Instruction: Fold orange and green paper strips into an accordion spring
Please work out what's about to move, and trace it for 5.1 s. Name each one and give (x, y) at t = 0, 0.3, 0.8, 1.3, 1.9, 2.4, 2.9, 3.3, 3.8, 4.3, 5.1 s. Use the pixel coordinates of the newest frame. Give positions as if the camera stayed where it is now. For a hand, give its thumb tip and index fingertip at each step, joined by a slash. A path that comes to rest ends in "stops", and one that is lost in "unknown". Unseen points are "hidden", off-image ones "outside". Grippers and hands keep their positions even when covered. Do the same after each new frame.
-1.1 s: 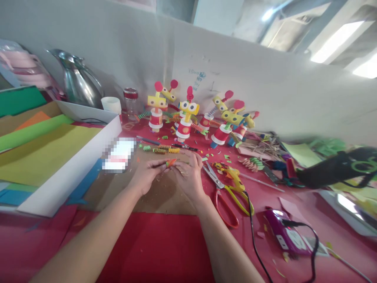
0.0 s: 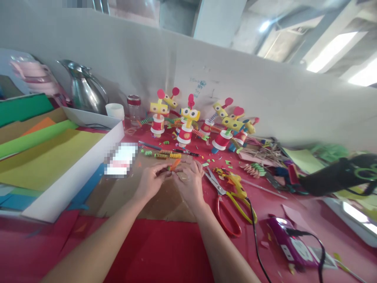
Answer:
orange and green folded paper strips: (173, 167) (173, 167) (173, 170) (175, 169) (173, 169) (175, 166) (174, 168) (175, 169) (173, 166) (172, 167) (169, 177)
right hand: (175, 171)/(175, 171) (173, 171)/(173, 168) (175, 173)/(174, 169) (176, 172)/(173, 169) (173, 175)/(170, 170) (175, 170)/(172, 175) (173, 171)/(170, 176) (174, 172)/(172, 178) (172, 170)/(169, 171) (170, 172)/(166, 167) (170, 178)/(167, 175)

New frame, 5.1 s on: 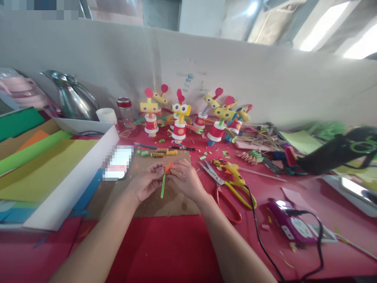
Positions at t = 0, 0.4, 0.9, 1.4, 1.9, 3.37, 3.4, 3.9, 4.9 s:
orange and green folded paper strips: (165, 175) (165, 175) (166, 174) (166, 170) (170, 170) stops
right hand: (166, 175)/(163, 172) (168, 173)/(163, 172) (168, 173)/(164, 171) (169, 173)/(162, 167) (169, 167)/(167, 166) (172, 165)/(173, 163) (172, 165)/(173, 163) (173, 165)/(173, 163) (170, 167)/(170, 166)

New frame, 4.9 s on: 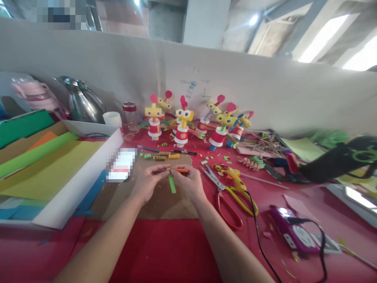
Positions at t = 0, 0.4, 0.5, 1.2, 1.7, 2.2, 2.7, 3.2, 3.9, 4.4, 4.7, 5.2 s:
right hand: (172, 171)/(173, 169) (173, 171)/(172, 169) (172, 171)/(172, 169) (174, 175)/(166, 174) (173, 173)/(168, 172) (174, 172)/(170, 173) (174, 173)/(174, 171) (170, 175)/(171, 171) (173, 172)/(170, 169) (169, 173)/(168, 173) stops

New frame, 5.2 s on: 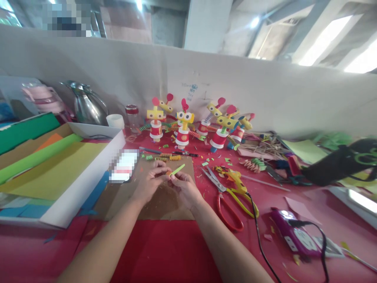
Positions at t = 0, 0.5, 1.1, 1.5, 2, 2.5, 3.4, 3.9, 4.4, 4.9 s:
orange and green folded paper strips: (174, 172) (172, 172) (180, 180) (180, 182) (179, 182) (181, 181) (178, 179) (180, 181) (172, 180) (174, 181)
left hand: (171, 175)/(173, 171) (169, 177)/(170, 172) (178, 185)/(177, 177) (177, 189)/(177, 177) (176, 188)/(176, 179) (178, 186)/(178, 175) (175, 182)/(176, 175) (176, 182)/(176, 175) (170, 177)/(170, 174) (173, 179)/(171, 174)
right hand: (171, 175)/(169, 175) (168, 177)/(168, 180) (178, 184)/(177, 188) (176, 186)/(174, 187) (176, 186)/(176, 190) (178, 184)/(177, 187) (177, 183)/(176, 184) (179, 181)/(175, 189) (183, 186)/(178, 177) (177, 182)/(172, 180)

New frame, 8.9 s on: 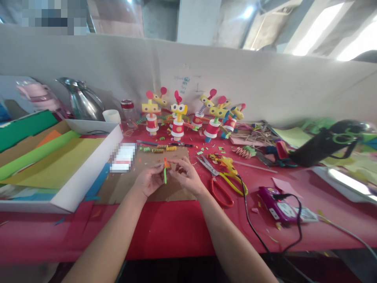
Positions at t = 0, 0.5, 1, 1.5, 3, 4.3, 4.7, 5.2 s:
right hand: (170, 171)/(167, 161) (170, 171)/(167, 167) (168, 171)/(167, 162) (172, 168)/(170, 165) (171, 168)/(169, 164) (171, 166)/(169, 163) (174, 164)/(171, 164) (174, 163)/(172, 163)

